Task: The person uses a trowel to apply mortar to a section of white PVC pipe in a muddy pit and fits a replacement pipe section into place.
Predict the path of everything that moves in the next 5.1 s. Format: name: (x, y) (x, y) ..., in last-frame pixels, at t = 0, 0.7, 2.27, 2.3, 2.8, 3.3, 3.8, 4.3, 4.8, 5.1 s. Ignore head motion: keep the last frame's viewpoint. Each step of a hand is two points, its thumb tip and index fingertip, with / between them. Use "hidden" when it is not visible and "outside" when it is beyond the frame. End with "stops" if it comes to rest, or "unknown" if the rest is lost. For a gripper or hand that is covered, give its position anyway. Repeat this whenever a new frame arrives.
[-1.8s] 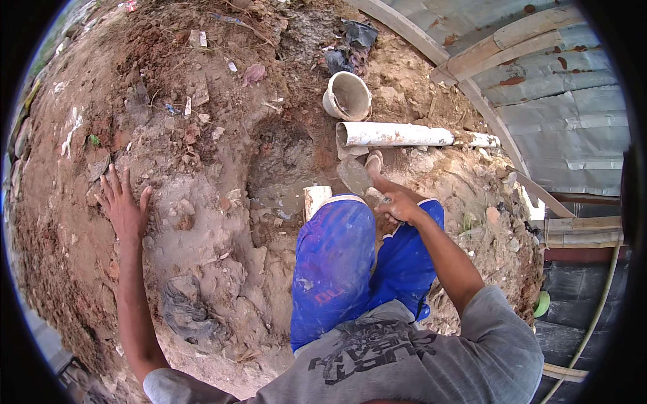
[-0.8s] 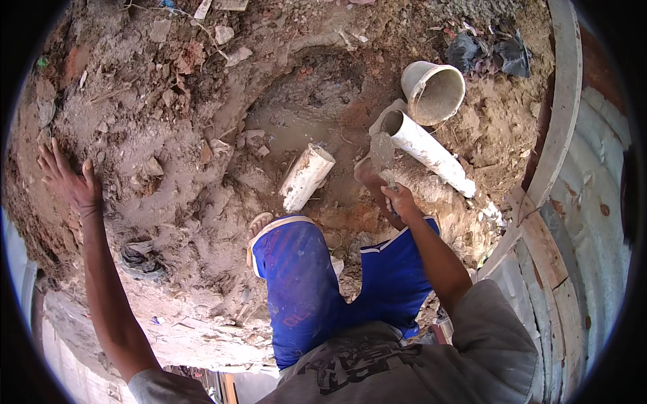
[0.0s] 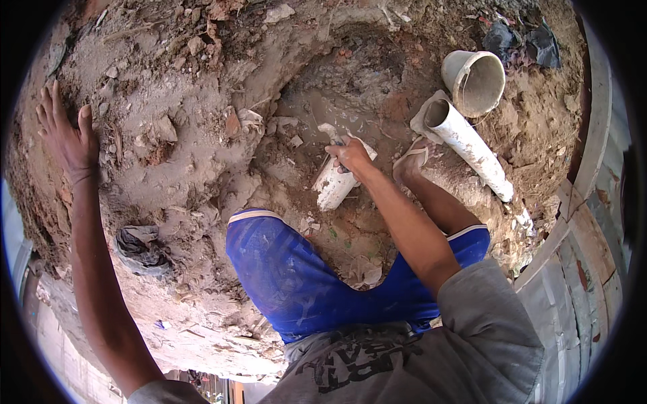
metal mortar trowel: (327, 126) (298, 140) (339, 117) (339, 115) (349, 93) (356, 89) (354, 73) (469, 32) (343, 122) (375, 83)
right hand: (327, 150)/(339, 141) (310, 150)/(314, 152) (363, 114)/(351, 108) (365, 113)/(354, 107) (374, 94)/(366, 85) (381, 90)/(374, 81) (374, 88)/(372, 76) (483, 67)/(483, 66) (359, 127)/(367, 117) (388, 99)/(396, 95)

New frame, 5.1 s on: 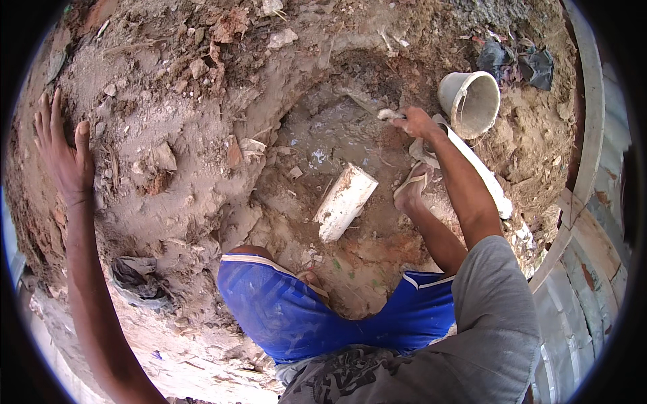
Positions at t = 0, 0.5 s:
metal mortar trowel: (376, 110) (340, 116)
right hand: (389, 126)/(397, 121) (361, 122)/(369, 119)

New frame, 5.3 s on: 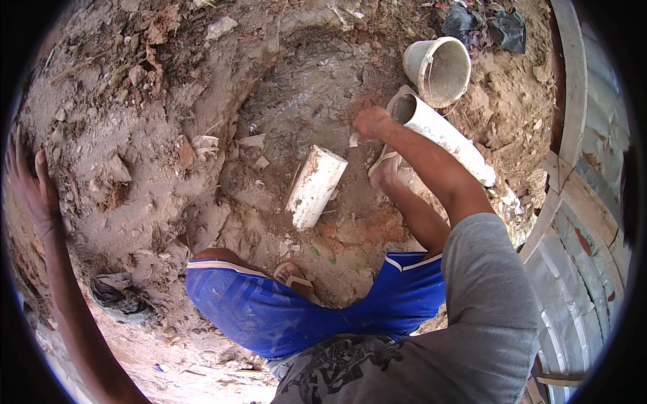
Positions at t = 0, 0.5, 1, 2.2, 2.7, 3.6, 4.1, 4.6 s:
metal mortar trowel: (352, 140) (364, 107) (373, 74) (319, 75) (334, 69) (354, 81) (348, 56) (320, 74)
right hand: (366, 132)/(365, 124) (382, 104)/(382, 100) (388, 85)/(385, 80) (342, 80)/(354, 77) (364, 76)/(377, 79) (366, 111)/(372, 97) (363, 77)/(360, 68) (350, 99)/(341, 81)

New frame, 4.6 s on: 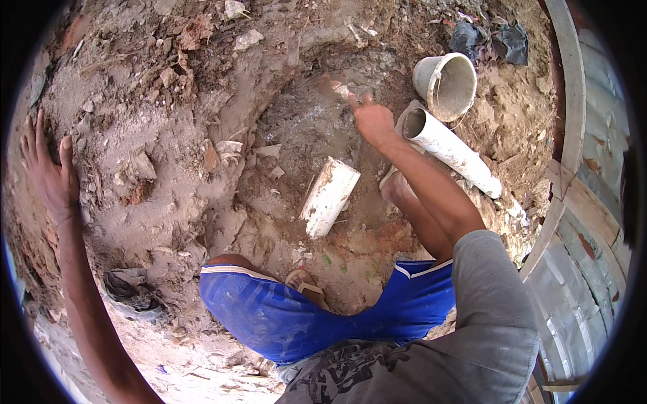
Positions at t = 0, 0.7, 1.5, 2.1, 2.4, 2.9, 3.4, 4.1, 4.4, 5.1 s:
metal mortar trowel: (337, 88) (335, 108) (502, 188) (460, 126) (462, 107) (498, 135) (570, 331) (520, 237) (527, 163) hidden
off-white plastic bucket: (446, 86) (446, 86) (446, 86) (452, 90) (453, 86) (496, 165) outside (403, 321) (333, 334) (324, 391)
right hand: (365, 112)/(357, 95) (367, 110)/(350, 104) (488, 188)/(483, 188) (439, 113)/(440, 115) (466, 101)/(466, 106) (484, 131)/(489, 139) (553, 352)/(551, 347) (503, 247)/(500, 245) (501, 177)/(506, 173) (497, 182)/(492, 174)

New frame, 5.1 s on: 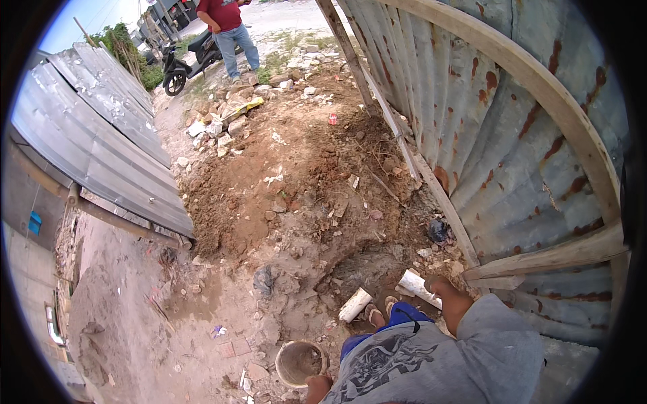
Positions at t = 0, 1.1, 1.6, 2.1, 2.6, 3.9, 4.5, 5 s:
metal mortar trowel: hidden hidden (402, 208) (384, 191) (437, 279) (442, 275) (412, 270) (420, 278)
off-white plastic bucket: (301, 364) (325, 381) (312, 372) (313, 365) (321, 368) (293, 352) outside outside
left hand: (326, 381)/(325, 384) (350, 380)/(349, 380) (342, 377)/(341, 376) (346, 365)/(342, 369) (351, 373)/(348, 372) (303, 370)/(319, 364) outside (292, 401)/outside
right hand: (428, 291)/(428, 289) (420, 281)/(418, 274) (415, 235)/(413, 215) (403, 209)/(399, 193) (430, 278)/(431, 277) (446, 273)/(447, 276) (421, 269)/(421, 271) (424, 284)/(424, 285)

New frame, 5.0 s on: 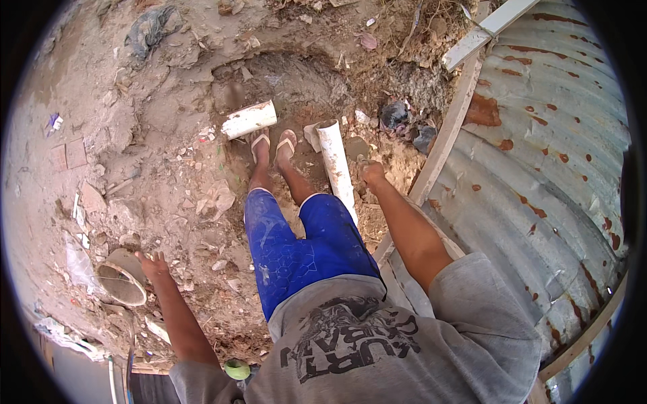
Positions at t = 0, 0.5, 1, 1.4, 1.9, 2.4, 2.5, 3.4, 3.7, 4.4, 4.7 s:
metal mortar trowel: (360, 157) (339, 156) (339, 161) (346, 169) (299, 161) (275, 165) (273, 168) (303, 156) (300, 148) (369, 125) (371, 128)
left hand: (135, 253)/(142, 257) (259, 202)/(244, 187) (255, 191)/(248, 178) (252, 201)/(242, 185) (253, 202)/(243, 190) (257, 194)/(246, 193) (258, 193)/(248, 194) (259, 200)/(250, 198) (261, 200)/(251, 197) (296, 158)/(289, 146) (314, 146)/(306, 139)
right hand: (358, 166)/(358, 167) (332, 163)/(337, 166) (327, 165)/(332, 166) (333, 180)/(338, 180) (296, 168)/(292, 171) (269, 181)/(267, 184) (267, 184)/(266, 187) (301, 160)/(298, 160) (302, 151)/(298, 152) (360, 135)/(366, 133) (337, 130)/(341, 128)

